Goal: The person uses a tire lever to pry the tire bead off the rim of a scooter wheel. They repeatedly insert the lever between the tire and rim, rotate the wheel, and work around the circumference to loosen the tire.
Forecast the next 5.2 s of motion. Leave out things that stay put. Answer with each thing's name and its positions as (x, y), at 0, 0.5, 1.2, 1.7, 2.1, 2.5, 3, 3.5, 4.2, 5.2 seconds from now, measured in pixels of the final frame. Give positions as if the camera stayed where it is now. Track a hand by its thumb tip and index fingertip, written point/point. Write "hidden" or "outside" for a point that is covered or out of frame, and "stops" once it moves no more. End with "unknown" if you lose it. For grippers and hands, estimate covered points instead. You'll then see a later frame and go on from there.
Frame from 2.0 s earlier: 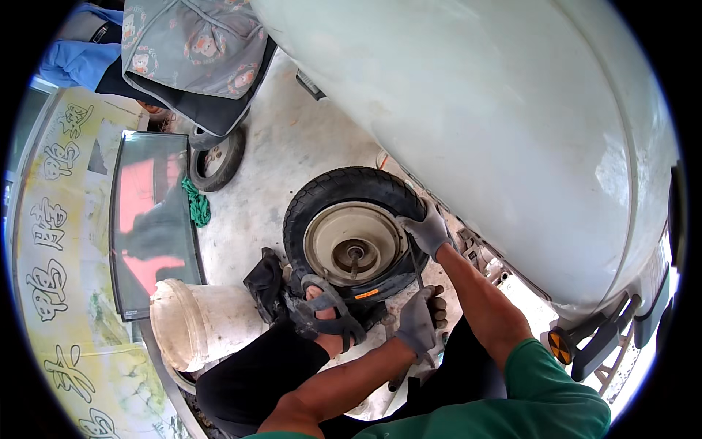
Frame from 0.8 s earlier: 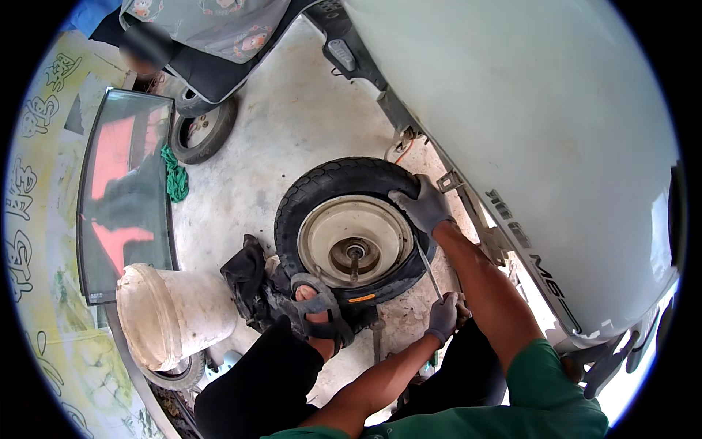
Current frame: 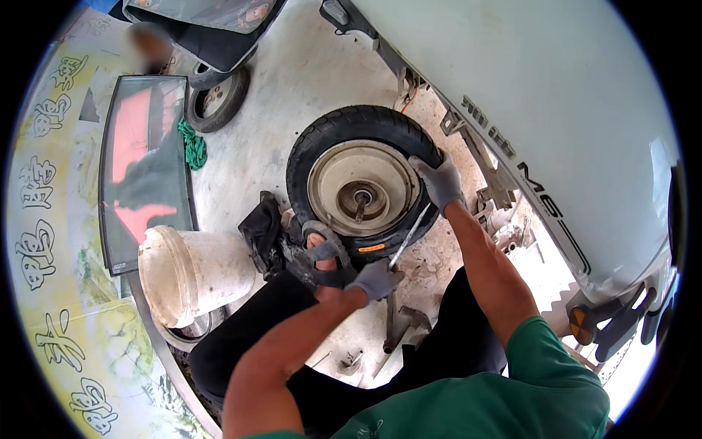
metal tire lever: (404, 245) (356, 199) (373, 184) (375, 176) (378, 201) (393, 222) (421, 250) (440, 247) stops
left hand: (405, 274)/(395, 277) (327, 208)/(329, 200) (352, 178)/(356, 172) (358, 175)/(358, 166) (364, 211)/(360, 199) (399, 227)/(397, 237) (438, 259)/(438, 261) (461, 260)/(465, 255) (464, 261)/(470, 257) (466, 259)/(472, 259)
right hand: (413, 162)/(429, 154) (414, 159)/(428, 154) (418, 163)/(431, 156) (419, 162)/(431, 157) (422, 166)/(428, 154) (423, 171)/(426, 152) (421, 172)/(420, 162) (415, 168)/(418, 152) (415, 169)/(432, 157) (402, 151)/(424, 140)

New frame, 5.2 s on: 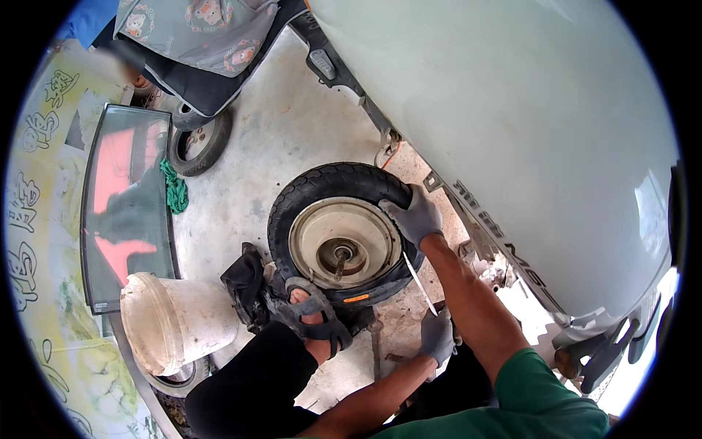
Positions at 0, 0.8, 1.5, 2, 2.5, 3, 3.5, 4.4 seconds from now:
metal tire lever: (424, 295) (420, 297) (395, 287) (335, 297) (351, 254) (353, 247) (358, 238) (360, 233)
left hand: (450, 304)/(455, 303) (441, 307)/(448, 305) (395, 319)/(389, 311) (318, 308)/(319, 292) (326, 250)/(331, 242) (339, 243)/(334, 233) (343, 232)/(339, 223) (346, 224)/(340, 209)
right hand: (384, 204)/(405, 190) (398, 224)/(418, 211) (396, 222)/(416, 209) (397, 223)/(418, 210) (398, 224)/(417, 212) stops

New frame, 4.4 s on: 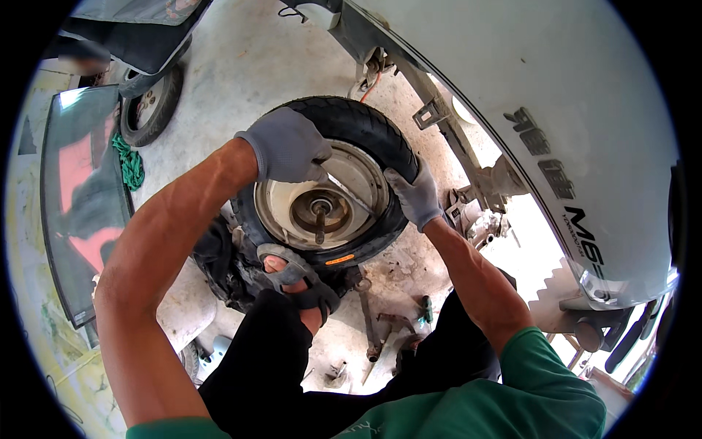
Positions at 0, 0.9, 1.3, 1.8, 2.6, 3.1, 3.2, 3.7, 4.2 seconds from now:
metal tire lever: (340, 185) (347, 194) (356, 247) (399, 260) (398, 251) (399, 249) (399, 254) (414, 256) hidden
left hand: (322, 176)/(312, 159) (331, 191)/(316, 176) (361, 259)/(347, 271) (417, 265)/(418, 271) (417, 267)/(416, 264) (414, 267)/(411, 263) (407, 260)/(404, 258) (397, 276)/(384, 266) (241, 273)/(223, 253)
right hand: (386, 174)/(403, 157) (384, 176)/(400, 158) (379, 177)/(395, 159) (380, 180)/(399, 163) (374, 172)/(393, 157) (376, 155)/(396, 142) (370, 152)/(392, 136) stops

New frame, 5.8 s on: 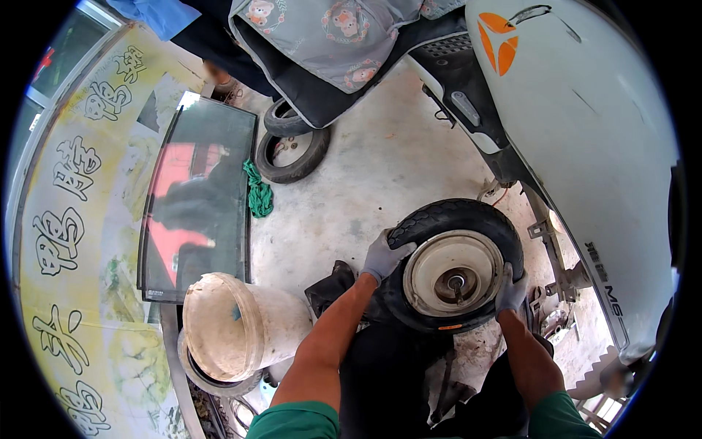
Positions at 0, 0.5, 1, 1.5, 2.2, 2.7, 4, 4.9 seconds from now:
left hand: (413, 245)/(395, 231) (411, 245)/(391, 233) (412, 245)/(393, 234) (411, 245)/(392, 233) (409, 245)/(390, 234) (403, 246)/(387, 235) (406, 245)/(388, 234) (395, 242)/(381, 230)

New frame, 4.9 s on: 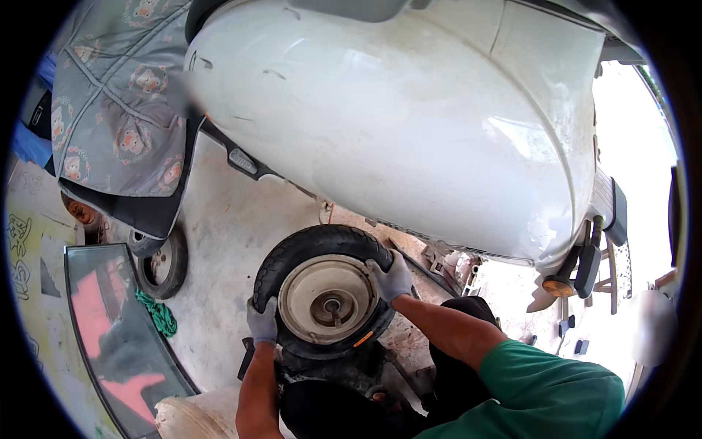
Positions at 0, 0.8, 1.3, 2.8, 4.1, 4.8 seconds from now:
left hand: (272, 298)/(258, 294) (274, 297)/(260, 294) (275, 296)/(260, 294) (274, 297)/(261, 294) (370, 360)/(365, 364) (423, 355)/(415, 362)
right hand: (369, 261)/(390, 250) (372, 260)/(391, 249) (372, 260)/(392, 249) (372, 259)/(390, 248) (353, 259)/(368, 246) (358, 256)/(369, 249)

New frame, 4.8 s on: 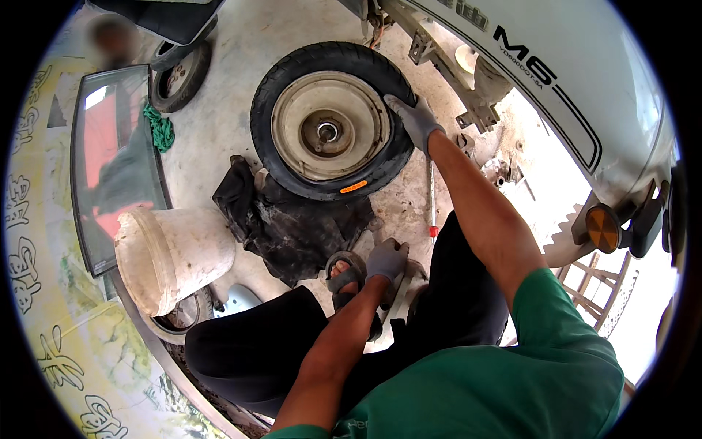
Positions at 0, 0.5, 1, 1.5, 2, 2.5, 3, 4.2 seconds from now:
metal tire lever: (432, 195) (429, 201) (365, 234) (302, 168) (310, 103) (326, 100) (320, 92) (346, 92)
left hand: (407, 243)/(395, 248) (433, 230)/(422, 229) (333, 234)/(325, 231) (267, 179)/(268, 170) (294, 123)/(295, 115) (316, 121)/(310, 121) (313, 118)/(309, 113) (338, 111)/(327, 104)
right hand: (385, 94)/(400, 99) (383, 100)/(403, 104) (376, 102)/(399, 102) (380, 107)/(400, 103) (390, 113)/(402, 101) stops

